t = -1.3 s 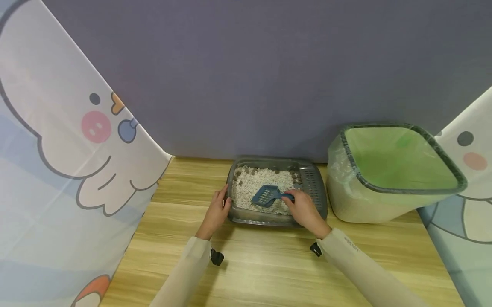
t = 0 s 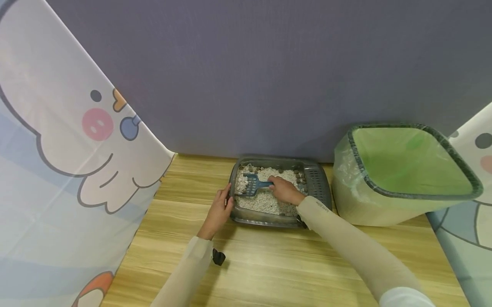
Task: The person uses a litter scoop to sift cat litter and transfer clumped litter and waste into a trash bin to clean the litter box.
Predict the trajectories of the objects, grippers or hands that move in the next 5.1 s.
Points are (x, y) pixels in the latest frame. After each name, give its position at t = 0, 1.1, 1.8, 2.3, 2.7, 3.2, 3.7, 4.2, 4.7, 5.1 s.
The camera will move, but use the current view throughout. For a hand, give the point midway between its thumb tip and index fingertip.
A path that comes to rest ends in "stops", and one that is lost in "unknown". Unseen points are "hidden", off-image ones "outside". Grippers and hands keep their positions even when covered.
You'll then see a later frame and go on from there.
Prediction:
blue slotted litter scoop: (254, 184) (275, 175) (274, 177) (279, 177) (280, 172) (306, 153) (411, 132) (414, 142) (377, 140) (311, 167)
right hand: (268, 188) (296, 191) (297, 192) (300, 191) (304, 187) (340, 171) (451, 155) (465, 166) (412, 167) (338, 181)

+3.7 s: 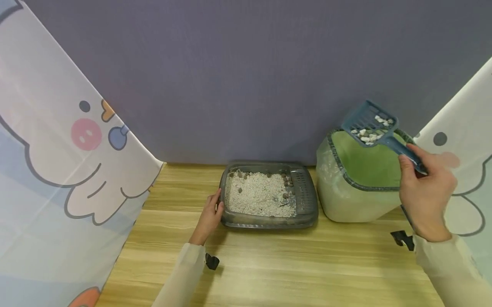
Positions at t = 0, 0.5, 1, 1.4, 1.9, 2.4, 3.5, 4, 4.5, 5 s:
blue slotted litter scoop: (378, 131) (382, 140) (351, 139) (295, 167) (266, 197) (255, 187) (246, 180) (247, 178) (258, 176) (263, 175)
right hand: (411, 150) (424, 159) (381, 161) (320, 178) (280, 197) (265, 194) (260, 181) (264, 181) (278, 184) (285, 183)

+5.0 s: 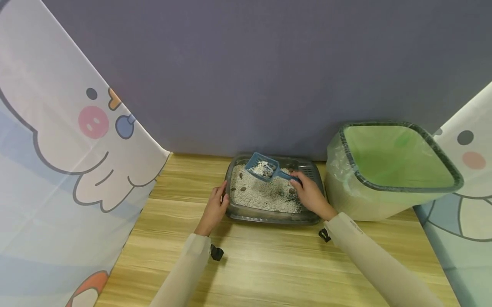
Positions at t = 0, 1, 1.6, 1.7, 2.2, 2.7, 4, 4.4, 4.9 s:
blue slotted litter scoop: (268, 170) (272, 162) (303, 139) (323, 134) (392, 141) (400, 144) (272, 200) (261, 202) (255, 199)
right hand: (291, 179) (296, 172) (339, 155) (362, 153) (434, 159) (450, 160) (285, 201) (272, 207) (263, 204)

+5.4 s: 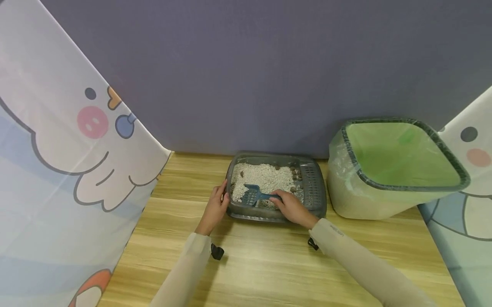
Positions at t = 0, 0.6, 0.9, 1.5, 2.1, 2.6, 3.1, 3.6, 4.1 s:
blue slotted litter scoop: (255, 196) (268, 190) (260, 194) (260, 198) (253, 198) (251, 188) (267, 170) (270, 162) (272, 162)
right hand: (270, 200) (282, 190) (275, 191) (274, 194) (268, 204) (272, 199) (287, 184) (294, 175) (300, 172)

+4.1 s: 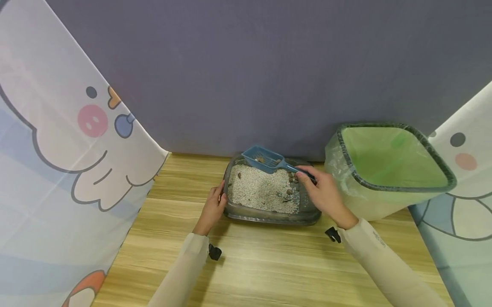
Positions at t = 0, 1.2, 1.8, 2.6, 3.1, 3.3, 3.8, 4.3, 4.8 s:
blue slotted litter scoop: (271, 162) (354, 127) (397, 142) (339, 141) (286, 182) (282, 181) stops
right hand: (298, 173) (387, 143) (437, 154) (374, 160) (295, 181) (289, 178) (282, 171) (273, 176) (274, 179)

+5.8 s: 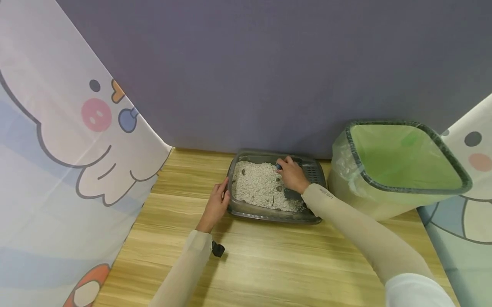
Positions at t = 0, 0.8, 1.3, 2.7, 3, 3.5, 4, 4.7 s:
blue slotted litter scoop: (289, 188) (291, 173) (293, 170) (293, 196) (293, 190) (294, 181) (287, 173) (270, 173)
right hand: (278, 170) (290, 163) (300, 163) (314, 204) (313, 196) (312, 188) (306, 172) (283, 176)

